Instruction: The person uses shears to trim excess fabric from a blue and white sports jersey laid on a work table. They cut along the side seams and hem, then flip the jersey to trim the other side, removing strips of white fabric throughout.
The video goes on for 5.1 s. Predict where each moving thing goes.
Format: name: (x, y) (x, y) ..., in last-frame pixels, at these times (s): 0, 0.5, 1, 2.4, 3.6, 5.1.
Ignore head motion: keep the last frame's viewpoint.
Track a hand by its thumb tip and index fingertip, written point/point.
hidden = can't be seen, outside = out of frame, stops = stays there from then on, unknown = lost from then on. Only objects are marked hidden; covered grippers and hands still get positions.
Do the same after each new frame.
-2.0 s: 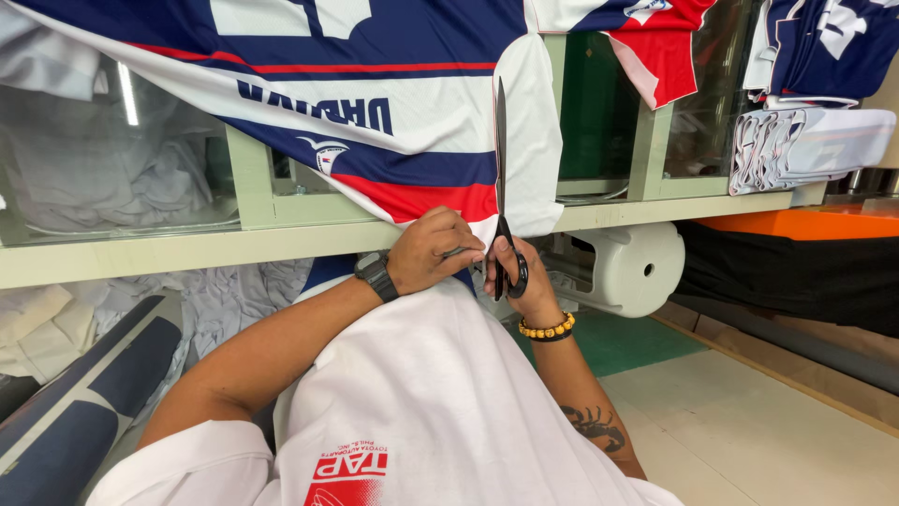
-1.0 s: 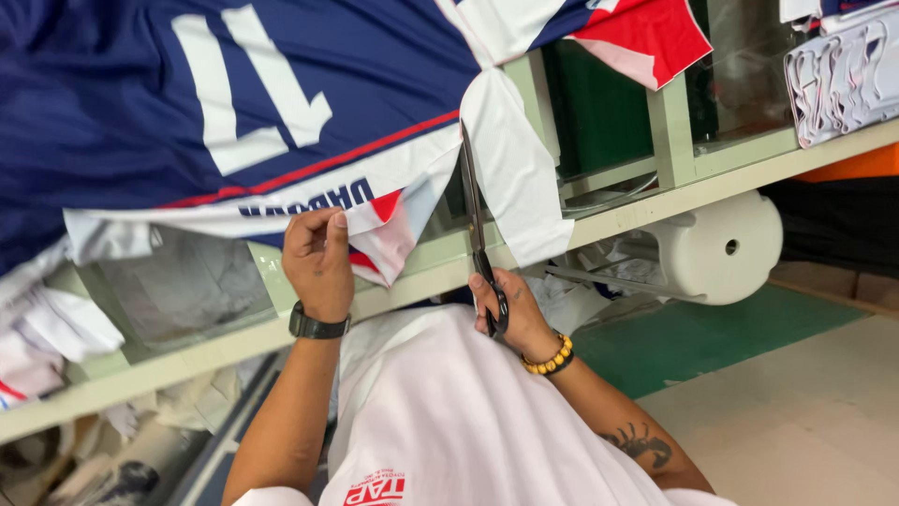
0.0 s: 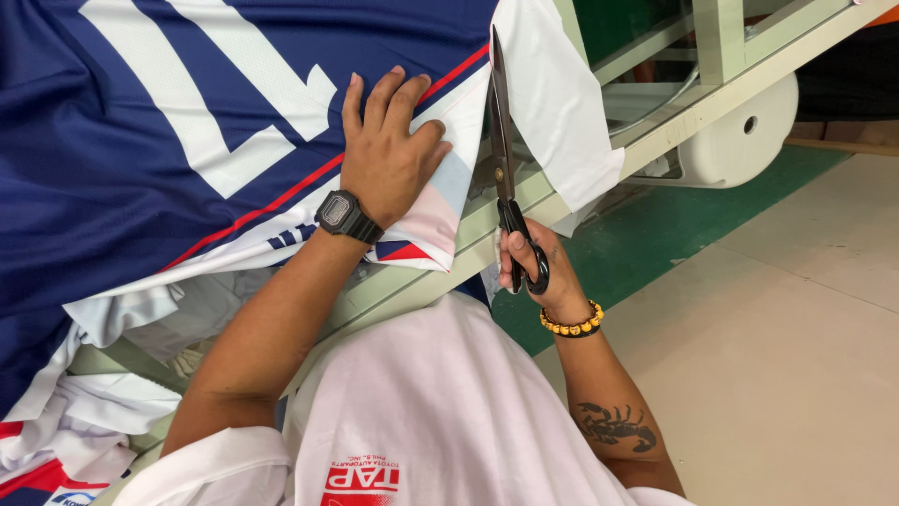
black-handled tailor's shears: (506, 183) (503, 185) (493, 184) (460, 147) (443, 119) (452, 109)
navy jersey panel with large 17: (232, 98) (234, 96) (232, 90) (209, 82) stops
left hand: (443, 147)/(430, 138) (441, 139)/(428, 138) (441, 135)/(430, 133) (431, 122)/(421, 117) stops
right hand: (517, 233)/(505, 250) (504, 233)/(502, 254) (487, 228)/(483, 251) (449, 192)/(446, 223) (428, 155)/(419, 190) (442, 143)/(434, 181)

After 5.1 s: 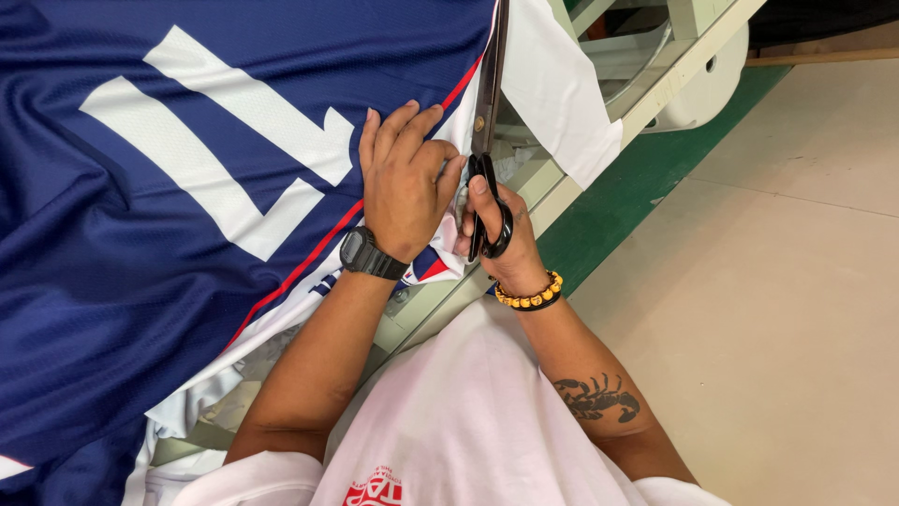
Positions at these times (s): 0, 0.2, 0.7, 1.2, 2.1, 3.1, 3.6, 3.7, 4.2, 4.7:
black-handled tailor's shears: (483, 141) (487, 143) (523, 132) (538, 138) (529, 163) (506, 127) (491, 107) (489, 106) (484, 101) (480, 98)
navy jersey panel with large 17: (232, 148) (231, 149) (205, 112) (152, 128) (110, 80) (190, 186) (210, 208) stops
left hand: (459, 159)/(449, 157) (460, 160)/(451, 158) (453, 180)/(445, 133) (319, 166)/(216, 130) outside (348, 157)/(271, 140) stops
right hand: (482, 176)/(469, 210) (495, 183)/(475, 213) (537, 169)/(541, 190) (559, 182)/(561, 188) (557, 203)/(564, 202) (541, 166)/(542, 177) (531, 147)/(533, 161) (529, 145)/(531, 159) (525, 143)/(529, 156) (512, 146)/(530, 155)

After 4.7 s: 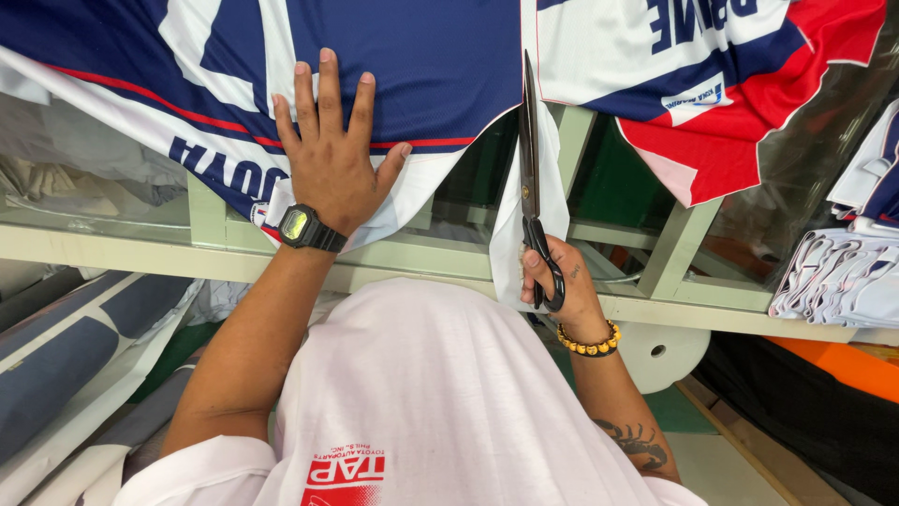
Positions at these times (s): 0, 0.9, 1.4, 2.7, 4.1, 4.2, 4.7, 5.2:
black-handled tailor's shears: (531, 200) (521, 163) (514, 147) (511, 111) (507, 18) (508, 9) outside outside
navy jersey panel with large 17: (264, 67) (259, 62) (256, 66) (250, 33) outside stops
left hand: (407, 145)/(367, 77) (402, 147)/(363, 79) (396, 148)/(358, 79) (395, 146)/(355, 77) (391, 139)/(349, 67) stops
right hand: (525, 250)/(525, 269) (522, 211)/(514, 235) (519, 194)/(507, 216) (512, 155)/(512, 186) (523, 43)/(513, 95) (524, 34)/(515, 87) outside/(515, 56) outside/(512, 29)

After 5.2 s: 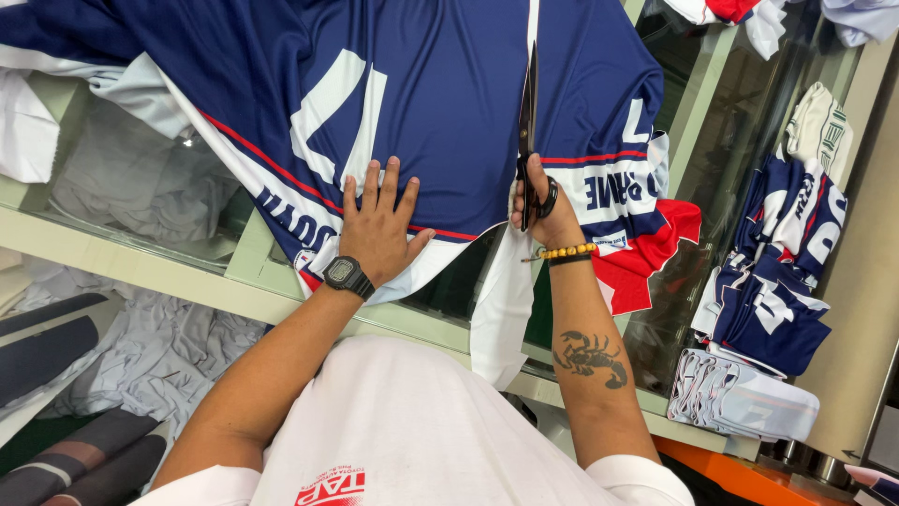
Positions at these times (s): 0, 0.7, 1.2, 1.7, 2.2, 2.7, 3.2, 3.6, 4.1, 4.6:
black-handled tailor's shears: (527, 143) (529, 113) (531, 102) (533, 85) (539, 65) (538, 45) (540, 26) (542, 16) outside (576, 111)
navy jersey panel with large 17: (357, 121) (347, 117) (351, 109) (348, 108) (348, 102) (343, 94) (338, 85) (334, 79) (327, 77) (358, 82)
left hand: (428, 232)/(413, 180) (428, 231)/(413, 179) (429, 231)/(414, 178) (427, 231)/(412, 178) (426, 231)/(411, 177) (425, 232)/(409, 177) (424, 234)/(407, 179) (422, 233)/(407, 180) (425, 235)/(408, 181) (408, 216)/(396, 157)
right hand: (537, 154)/(522, 189) (541, 122)/(526, 161) (542, 108)/(528, 148) (542, 91)/(530, 132) (551, 65)/(536, 111) (549, 40)/(537, 87) (556, 20)/(540, 72) (554, 11)/(543, 61) outside/(546, 46) (597, 143)/(557, 161)

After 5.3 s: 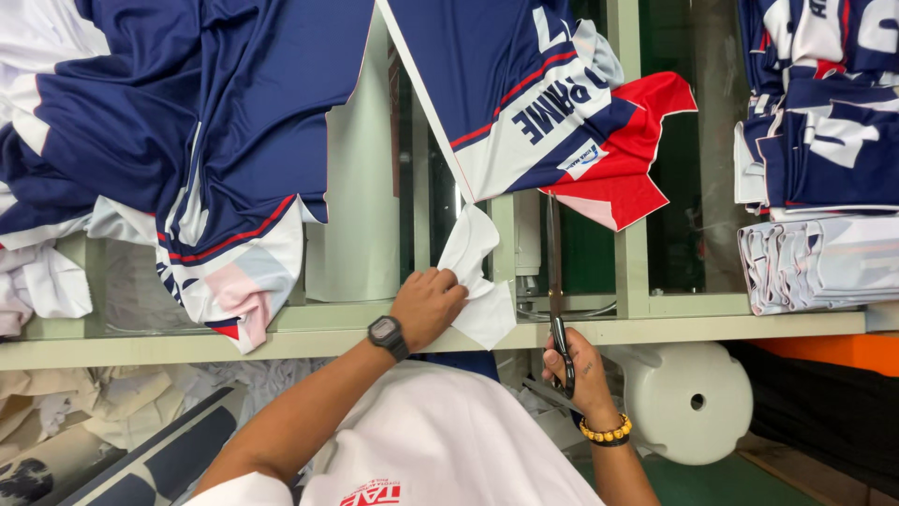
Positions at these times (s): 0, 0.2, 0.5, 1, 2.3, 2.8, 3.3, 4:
black-handled tailor's shears: (556, 302) (550, 299) (567, 278) (537, 304) (493, 318) (477, 290) (473, 289) (464, 270)
white excess fabric strip: (472, 270) (464, 262) (402, 235) (383, 260) (406, 293) (405, 299) (403, 300) (401, 306)
left hand: (464, 303)/(463, 295) (436, 285)/(441, 275) (364, 263)/(337, 239) (382, 287)/(373, 286) (428, 244)/(421, 238) (427, 244)/(420, 243) (426, 245)/(417, 245) (425, 250)/(414, 255)
right hand: (545, 351)/(549, 350) (542, 344)/(547, 340) (555, 323)/(566, 315) (556, 348)/(548, 352) (502, 357)/(505, 363) (484, 328)/(490, 342) (477, 325)/(487, 341) (473, 303)/(477, 322)

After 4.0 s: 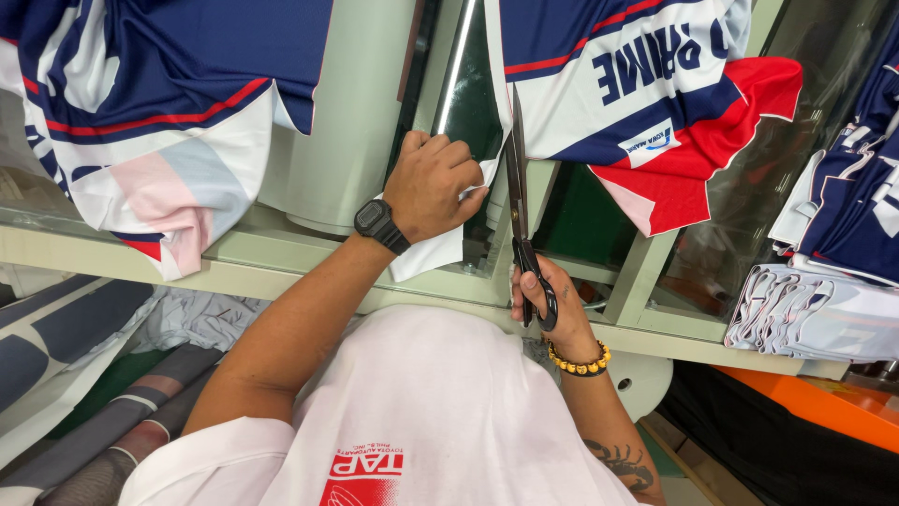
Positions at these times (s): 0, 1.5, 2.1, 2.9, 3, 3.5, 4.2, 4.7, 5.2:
black-handled tailor's shears: (520, 225) (518, 189) (516, 171) (510, 139) (510, 140) (519, 119) (526, 106) (524, 90) (531, 74)
white excess fabric strip: (435, 246) (418, 230) (419, 227) (417, 226) (418, 226) (420, 230) (431, 230) (430, 233) (430, 238)
left hand: (482, 188)/(468, 191) (489, 112)/(480, 109) (483, 115)/(472, 114) (475, 113)/(467, 113) (476, 114)/(468, 114) (473, 120)/(467, 118) (470, 130)/(459, 132) (467, 141)/(456, 143) (463, 144)/(455, 144)
right hand: (526, 272)/(513, 284) (528, 237)/(517, 253) (516, 215)/(516, 240) (521, 180)/(510, 205) (509, 183)/(512, 209) (534, 159)/(518, 190) (533, 138)/(528, 171) (532, 122)/(524, 157) (542, 103)/(530, 139)

